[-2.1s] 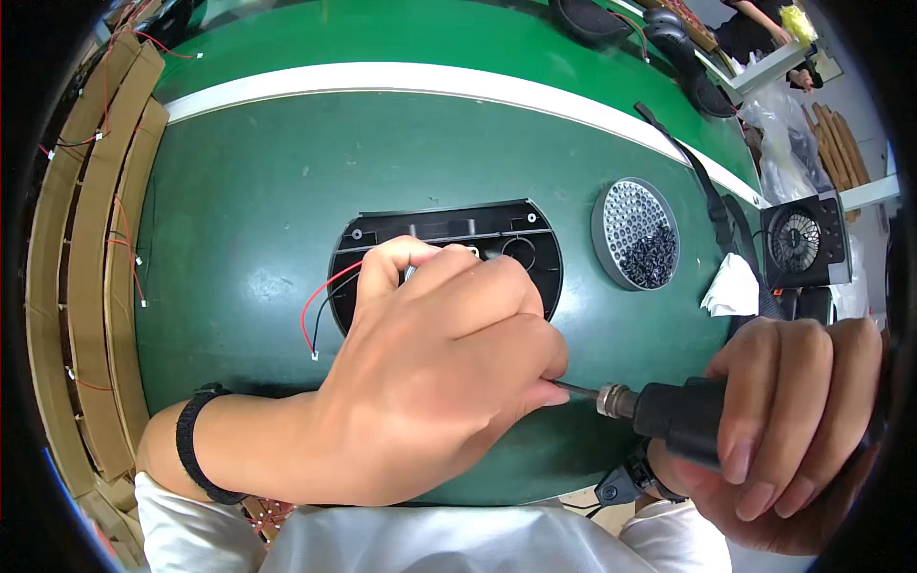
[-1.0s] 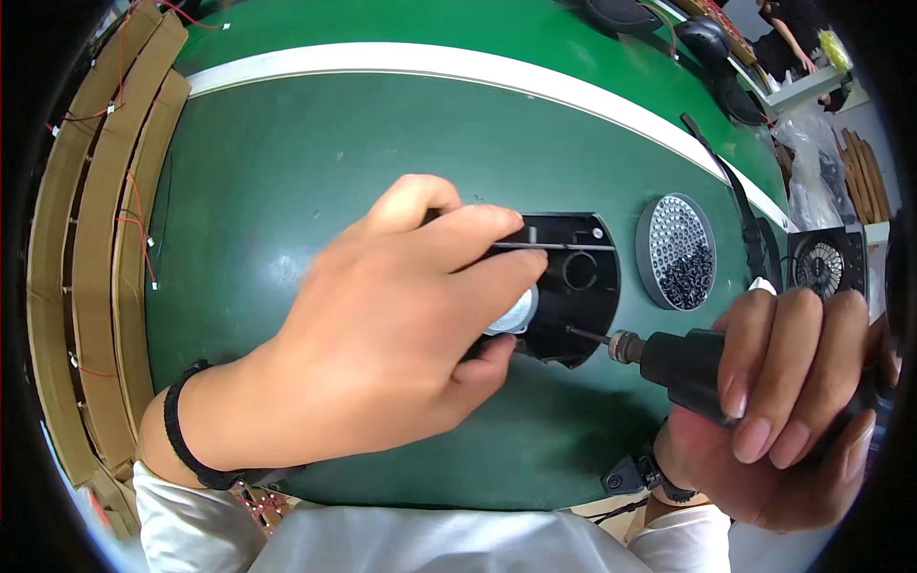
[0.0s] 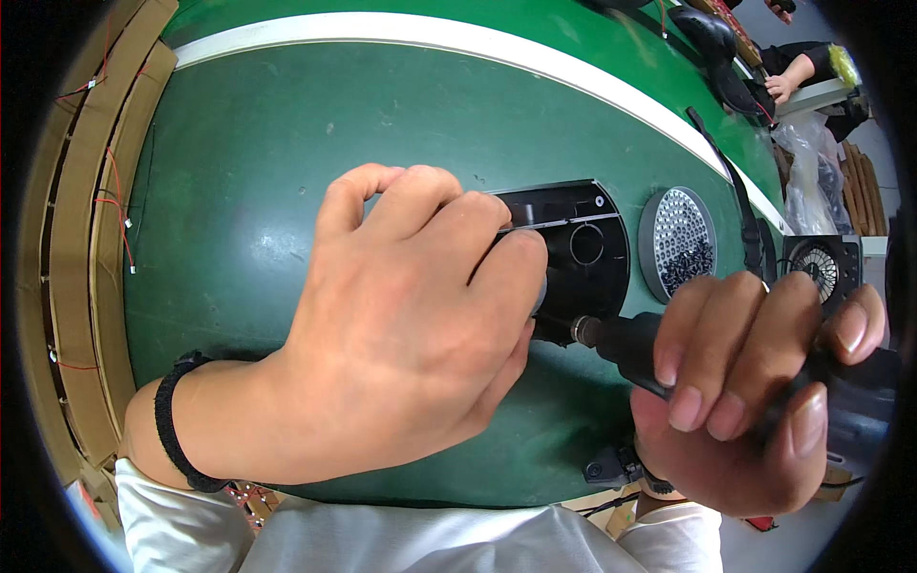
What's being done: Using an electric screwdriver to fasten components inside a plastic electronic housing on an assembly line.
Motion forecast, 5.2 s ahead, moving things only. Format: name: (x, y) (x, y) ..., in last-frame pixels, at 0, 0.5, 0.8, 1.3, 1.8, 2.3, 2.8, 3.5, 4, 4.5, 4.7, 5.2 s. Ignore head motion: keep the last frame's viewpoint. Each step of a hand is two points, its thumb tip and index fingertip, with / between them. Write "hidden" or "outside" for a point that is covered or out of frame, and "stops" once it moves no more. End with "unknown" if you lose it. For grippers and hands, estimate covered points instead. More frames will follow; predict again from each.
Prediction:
black electric screwdriver: (759, 384) (735, 427) (743, 420) (756, 430) (781, 382) (765, 420) (757, 438) (784, 392) (764, 439) (789, 396) (779, 384) (773, 390)
left hand: (465, 330)/(523, 253) (475, 324)/(520, 250) (477, 328)/(524, 253) (477, 325)/(511, 254) (482, 333)/(497, 276) (478, 327)/(499, 268) (494, 321)/(524, 256) (512, 303)/(518, 221) (515, 302)/(520, 229) (509, 309)/(519, 231) (507, 319)/(517, 235) (499, 313)/(507, 240)
right hand: (806, 413)/(846, 321) (725, 484)/(798, 401) (738, 444)/(794, 364) (745, 475)/(822, 332) unknown

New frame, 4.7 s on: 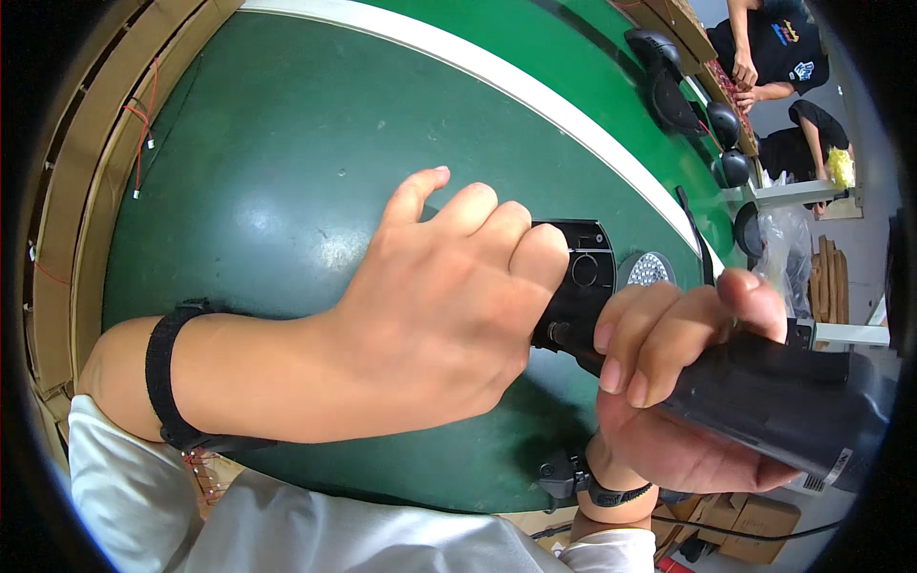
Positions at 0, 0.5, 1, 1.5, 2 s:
black plastic speaker housing: (513, 279) (514, 278) (512, 278) (516, 278) (501, 265)
black electric screwdriver: (724, 387) (719, 393) (719, 393) (727, 396) (751, 412)
left hand: (494, 330)/(523, 259) (489, 324)/(517, 260) (489, 319)/(519, 259) (485, 321)/(523, 265) (479, 331)/(540, 294)
right hand: (789, 475)/(768, 260) (812, 491)/(754, 314) (820, 500)/(755, 327) (810, 498)/(777, 344) unknown

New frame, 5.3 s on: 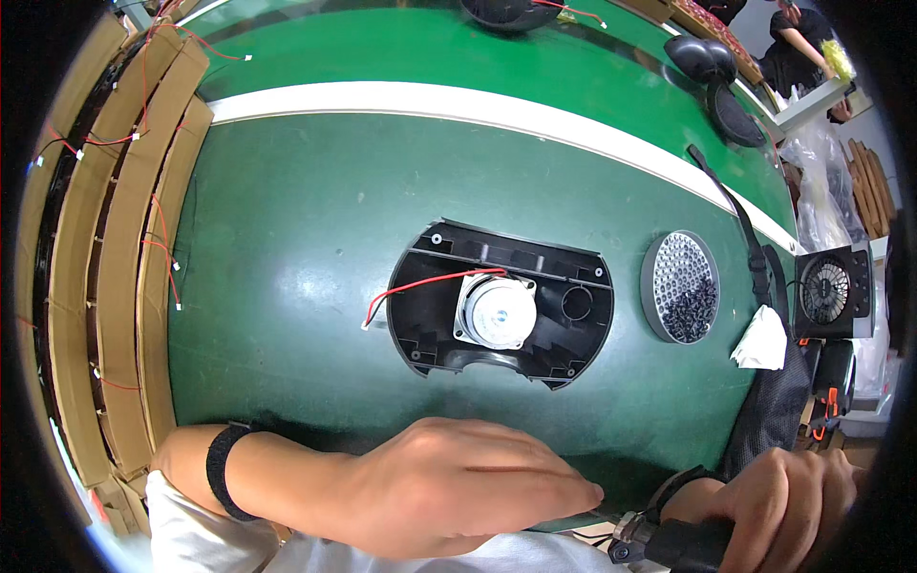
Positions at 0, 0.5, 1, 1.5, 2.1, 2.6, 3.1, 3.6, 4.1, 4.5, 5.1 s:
black plastic speaker housing: (500, 305) (500, 305) (500, 305) (509, 300) (511, 297) (516, 294) (516, 295) (519, 301) (513, 303) (502, 296) (502, 296)
black electric screwdriver: (759, 552) (739, 554) (775, 473) (713, 400) (670, 386) (687, 408) (713, 429) (685, 403) (738, 432) (767, 487) (784, 487)
left hand: (536, 499)/(582, 490) (539, 495)/(588, 483) (466, 358)/(548, 265) (497, 349)/(562, 251) (499, 335)/(566, 252) (512, 340)/(581, 251) (512, 336)/(579, 248) (478, 352)/(531, 261) (493, 340)/(568, 267) (518, 396)/(538, 378) (532, 401)/(539, 394)

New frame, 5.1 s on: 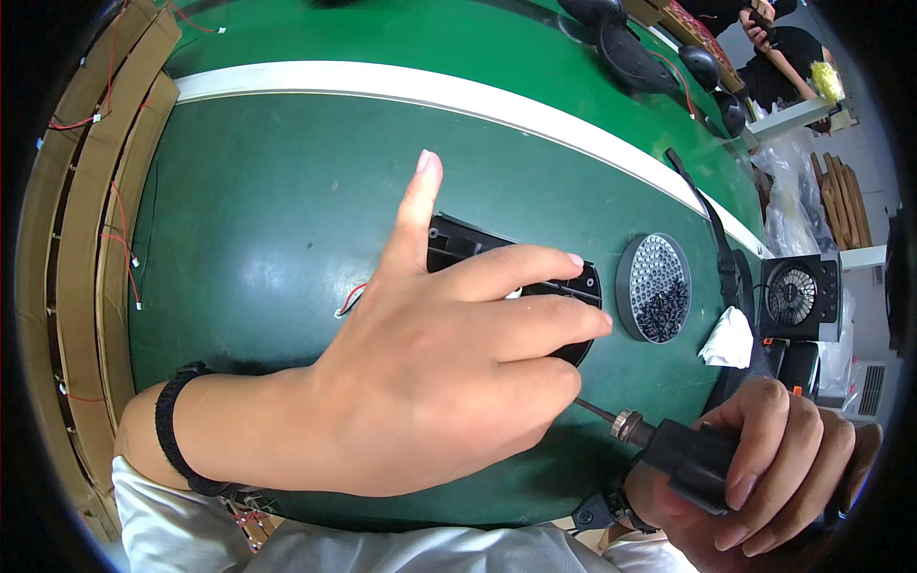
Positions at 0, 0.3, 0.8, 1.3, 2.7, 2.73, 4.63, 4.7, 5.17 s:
black plastic speaker housing: (493, 298) (493, 298) (501, 317) (493, 297) (494, 285) (494, 291) (533, 337) (537, 340) (521, 353)
black electric screwdriver: (767, 484) (748, 478) (747, 461) (716, 405) (773, 332) (788, 346) (801, 255) (800, 253) (796, 248)
left hand: (516, 403)/(526, 397) (515, 402)/(514, 396) (435, 377)/(549, 302) (453, 371)/(519, 291) (470, 354)/(499, 288) (469, 354)/(498, 286) (491, 383)/(555, 291) (493, 391)/(558, 307) (466, 411)/(527, 352)

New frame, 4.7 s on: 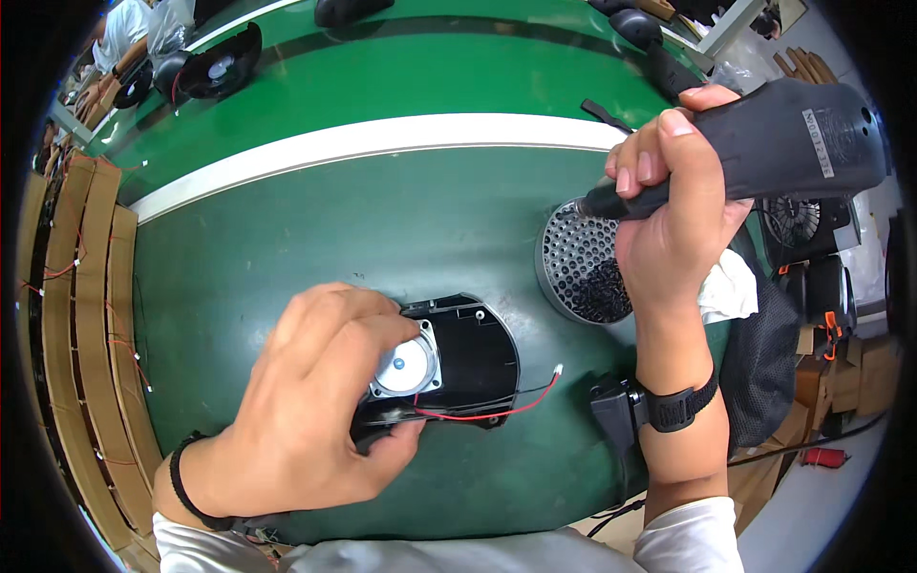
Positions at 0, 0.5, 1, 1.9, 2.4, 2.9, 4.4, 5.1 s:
black plastic speaker housing: (410, 365) (413, 378) (412, 370) (400, 385) (401, 384) (401, 382) (395, 365) (372, 378)
black electric screwdriver: (738, 153) (731, 148) (758, 236) (761, 421) (720, 435) (627, 440) (739, 410) (698, 171)
left hand: (394, 417)/(409, 330) (386, 438)/(405, 378) (382, 430)/(407, 370) (377, 433)/(421, 372) (395, 419)/(433, 364) (401, 402)/(419, 351) (369, 403)/(363, 353) (342, 433)/(345, 362)

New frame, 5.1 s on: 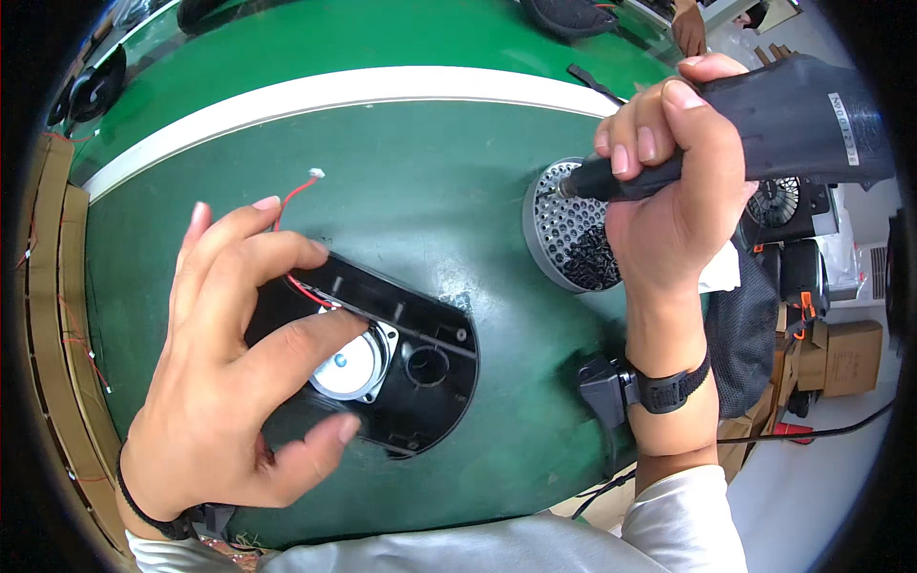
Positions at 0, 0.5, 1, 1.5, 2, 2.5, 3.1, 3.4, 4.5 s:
black plastic speaker housing: (358, 355) (370, 352) (372, 349) (372, 349) (372, 349) (384, 350) (395, 339) (386, 341) (357, 255)
black electric screwdriver: (731, 136) (744, 147) (796, 427) (761, 458) (756, 460) (722, 423) (585, 460) (512, 447) (847, 194)
left hand: (327, 425)/(327, 339) (352, 423)/(343, 340) (461, 441)/(451, 372) (439, 449)/(435, 436) (447, 468)/(448, 434) (362, 424)/(398, 349) (367, 415)/(404, 352) (369, 419)/(380, 342) (355, 337)/(352, 222)
right hand: (702, 109)/(690, 59) (730, 119)/(716, 67) (794, 532)/(823, 463) outside/(811, 490) outside/(800, 499) (724, 516)/(774, 470) (560, 547)/(700, 475) (539, 516)/(671, 370) (830, 152)/(824, 102)

